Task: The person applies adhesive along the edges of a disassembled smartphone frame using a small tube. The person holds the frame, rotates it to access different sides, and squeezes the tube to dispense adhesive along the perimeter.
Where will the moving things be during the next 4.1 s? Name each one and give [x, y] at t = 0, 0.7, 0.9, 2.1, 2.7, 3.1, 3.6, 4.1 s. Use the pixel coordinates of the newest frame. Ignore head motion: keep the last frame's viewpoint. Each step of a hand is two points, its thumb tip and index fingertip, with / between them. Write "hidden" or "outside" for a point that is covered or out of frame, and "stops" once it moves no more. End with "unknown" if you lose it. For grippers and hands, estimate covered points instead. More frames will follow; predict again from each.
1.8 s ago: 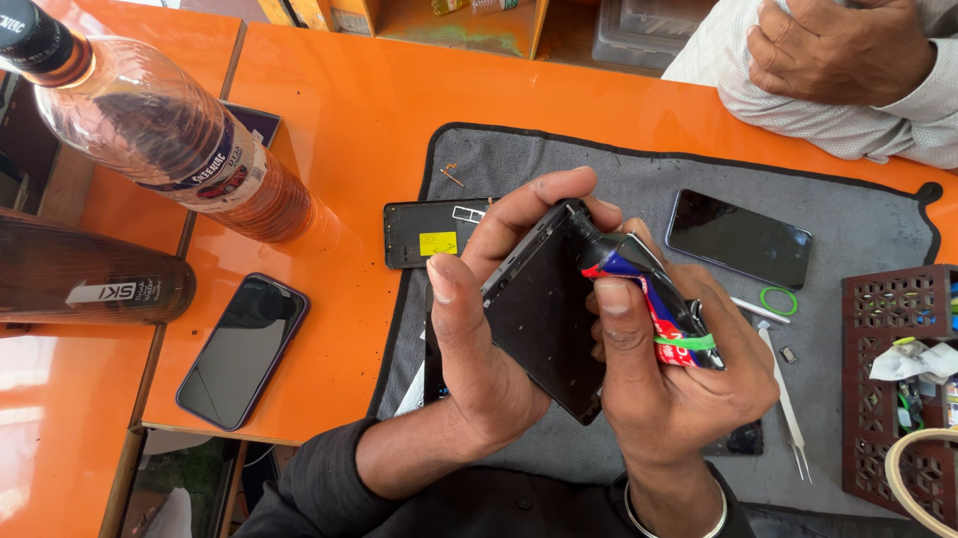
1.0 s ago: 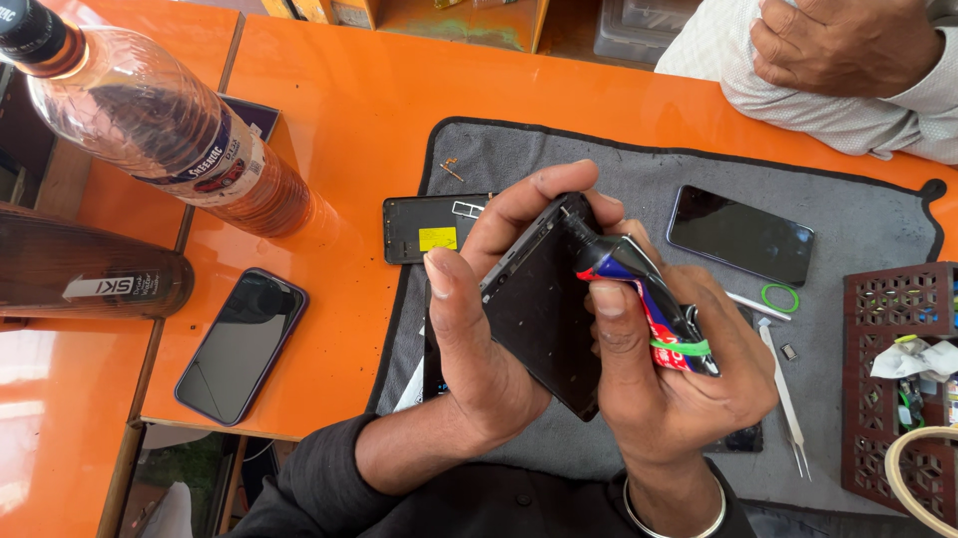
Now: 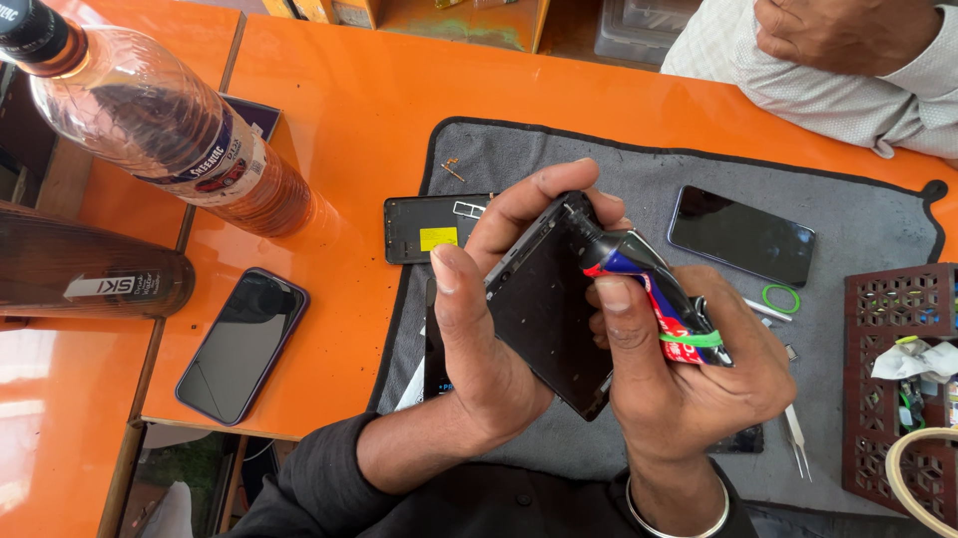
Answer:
red and blue adhesive tube: [653, 288] [646, 293] [645, 293] [634, 301] [641, 290] [630, 298] [623, 303] [617, 304]
right hand: [616, 273]/[628, 281] [606, 274]/[625, 290] [605, 274]/[623, 291] [595, 285]/[630, 280] [602, 271]/[624, 288] [586, 283]/[622, 281] [582, 286]/[618, 283] [579, 288]/[619, 294]

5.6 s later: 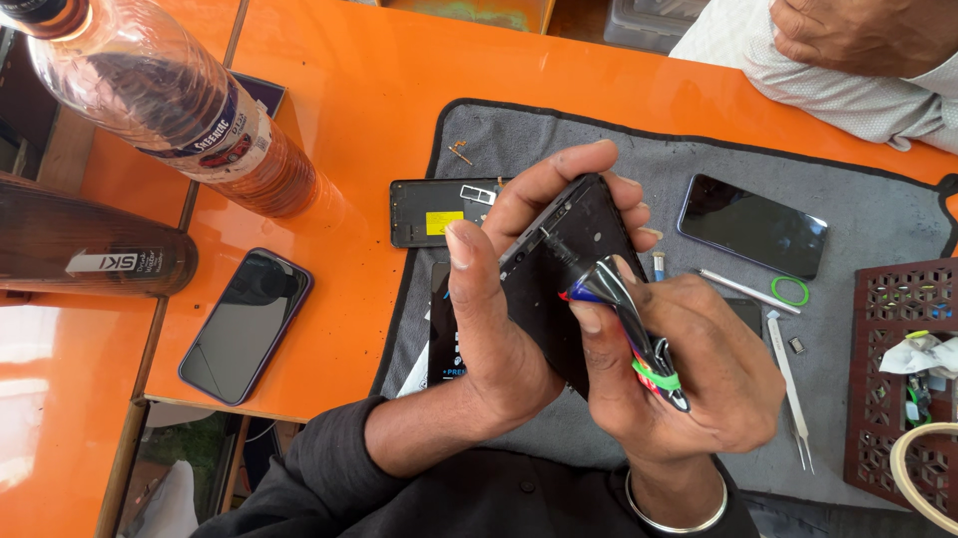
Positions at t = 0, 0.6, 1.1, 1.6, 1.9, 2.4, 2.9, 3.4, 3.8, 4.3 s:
red and blue adhesive tube: [623, 314] [628, 313] [630, 309] [618, 322] [613, 325] [605, 334] [595, 342] [583, 353] [592, 348] [601, 333]
left hand: [438, 231]/[595, 172] [442, 235]/[598, 175] [444, 232]/[593, 181] [436, 234]/[593, 185] [409, 240]/[594, 184] [407, 233]/[591, 182] [388, 235]/[591, 181] [401, 229]/[594, 188] stops
right hand: [586, 293]/[624, 293] [587, 293]/[626, 294] [591, 288]/[632, 294] [580, 297]/[618, 294] [576, 304]/[616, 300] [564, 314]/[603, 300] [558, 326]/[596, 309] [551, 336]/[586, 312] [554, 334]/[588, 311] [564, 321]/[601, 300]

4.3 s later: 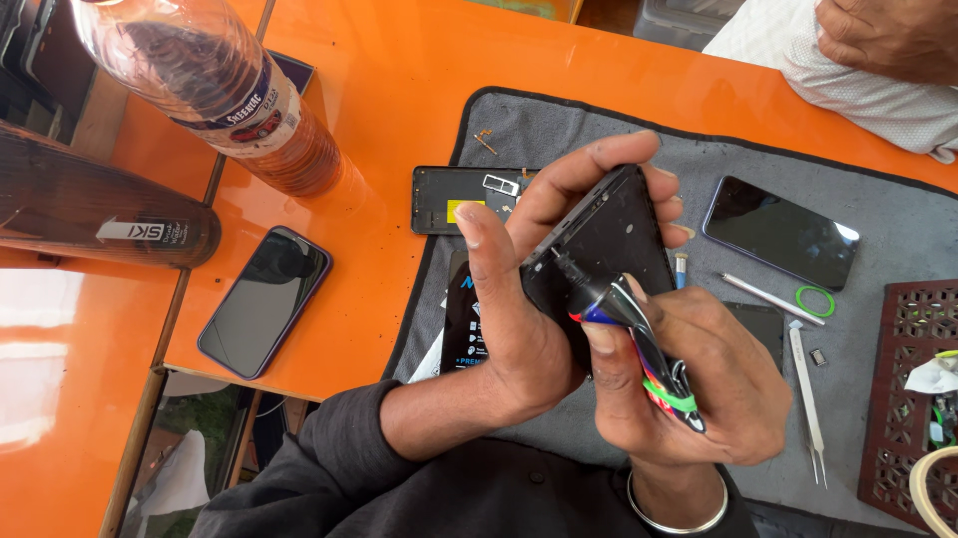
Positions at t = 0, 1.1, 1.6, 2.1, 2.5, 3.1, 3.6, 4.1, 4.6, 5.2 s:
black smartphone frame: [602, 281] [605, 282] [606, 283] [608, 283] [609, 281] [609, 283] [608, 259] [603, 244] [607, 295] [610, 296]
red and blue adhesive tube: [635, 333] [640, 333] [635, 343] [667, 318] [666, 312] [672, 301] [766, 371] [739, 344] [712, 254] [702, 256]
left hand: [442, 213]/[629, 182] [441, 214]/[631, 184] [443, 214]/[631, 182] [452, 214]/[635, 183] [454, 213]/[639, 172] [457, 213]/[637, 173] [464, 142]/[597, 110] [490, 142]/[629, 85] [590, 176]/[682, 163] [590, 179]/[683, 166]
right hand: [597, 318]/[636, 300] [602, 320]/[640, 298] [598, 328]/[637, 309] [625, 308]/[658, 302] [625, 296]/[658, 295] [633, 289]/[665, 294] [718, 355]/[721, 320] [707, 329]/[696, 295] [673, 243]/[681, 246] [661, 242]/[668, 254]

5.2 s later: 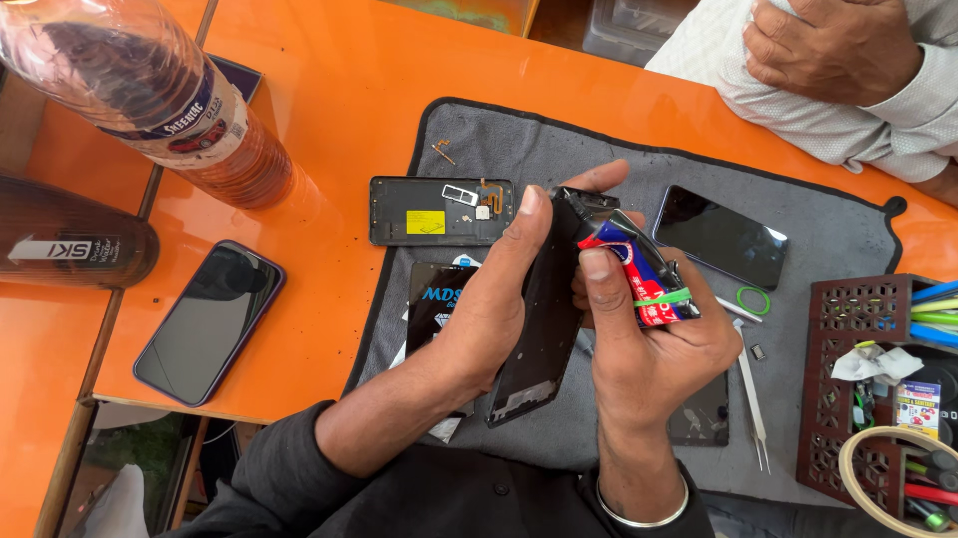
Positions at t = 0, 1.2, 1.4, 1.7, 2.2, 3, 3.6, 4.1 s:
red and blue adhesive tube: [635, 265] [629, 265] [630, 265] [627, 269] [620, 274] [611, 289] [608, 297] [604, 304]
right hand: [595, 252]/[603, 262] [590, 251]/[599, 262] [593, 252]/[600, 262] [591, 254]/[601, 266] [585, 261]/[595, 280] [574, 277]/[593, 267] [570, 285]/[594, 267] [566, 292]/[586, 291]

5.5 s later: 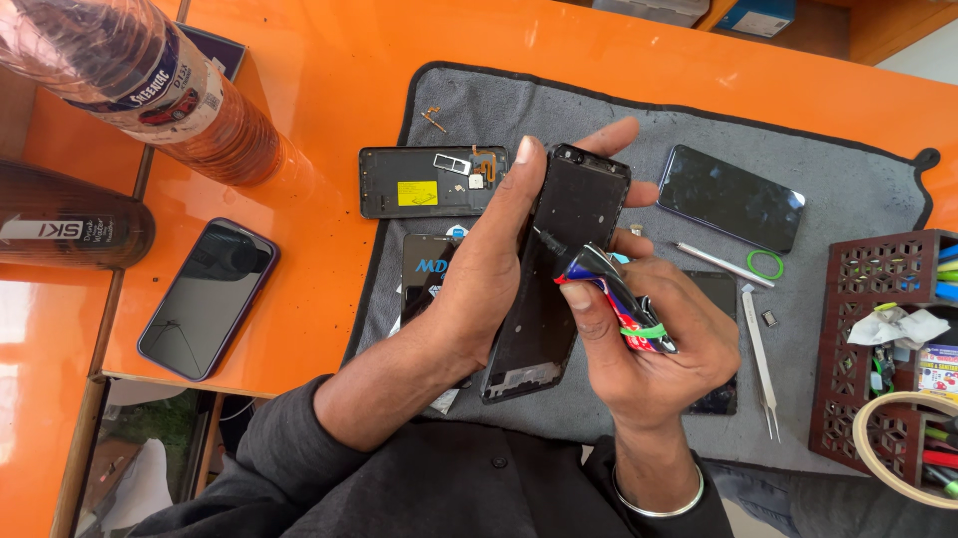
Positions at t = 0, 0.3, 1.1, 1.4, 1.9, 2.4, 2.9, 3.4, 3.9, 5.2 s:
black smartphone frame: [554, 272] [552, 273] [552, 276] [552, 277] [549, 276] [548, 277] [547, 280] [548, 276] [553, 260] [550, 233]
red and blue adhesive tube: [612, 294] [608, 300] [603, 319] [601, 323] [594, 327] [589, 335] [582, 344] [577, 351] [704, 471] [664, 457]
left hand: [518, 145]/[625, 132] [519, 143]/[624, 132] [519, 149]/[625, 142] [520, 152]/[626, 146] [521, 152]/[624, 151] [529, 151]/[626, 156] [529, 152]/[627, 162] [532, 145]/[629, 162] [510, 127]/[629, 130] [472, 142]/[612, 137]
right hand: [570, 281]/[607, 294] [568, 286]/[597, 288] [565, 304]/[598, 309] [566, 311]/[593, 312] [562, 315]/[591, 315] [555, 324]/[585, 327] [549, 328]/[577, 327] [542, 343]/[576, 339] [675, 482]/[681, 412] [617, 455]/[641, 402]

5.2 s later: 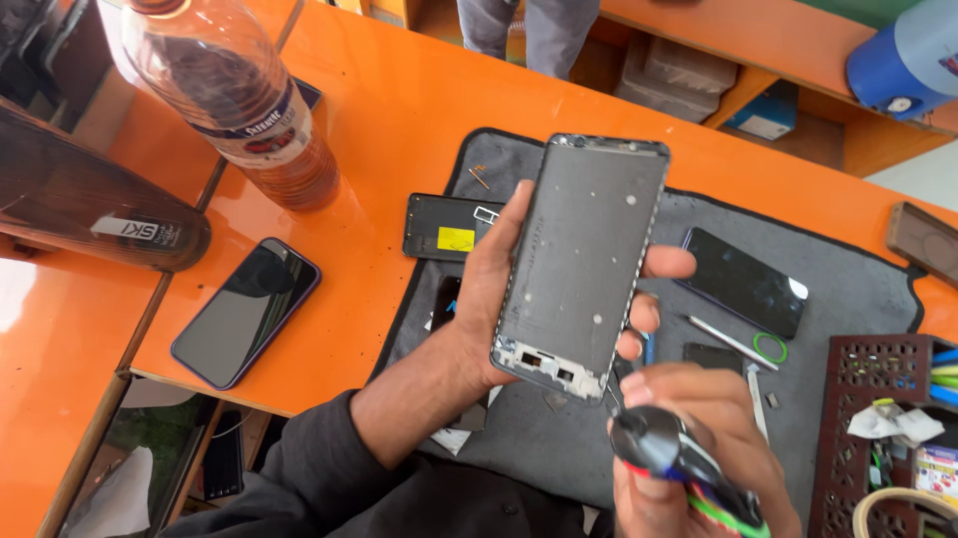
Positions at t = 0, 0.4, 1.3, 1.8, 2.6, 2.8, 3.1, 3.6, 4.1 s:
black smartphone frame: [581, 266] [584, 258] [576, 241] [573, 243] stops
red and blue adhesive tube: [681, 463] [657, 405] [601, 326] [600, 329] stops
left hand: [525, 179]/[648, 193] [523, 178]/[639, 202] [524, 186]/[622, 210] [521, 188]/[620, 212] [520, 188]/[615, 212] [518, 187]/[615, 212] [516, 188]/[614, 213] [516, 186]/[614, 210] [514, 184]/[611, 205]
right hand: [641, 456]/[660, 416] [613, 369]/[625, 362] [564, 316]/[598, 314] [563, 315]/[598, 312] [564, 319]/[596, 314] [563, 315]/[596, 311] stops

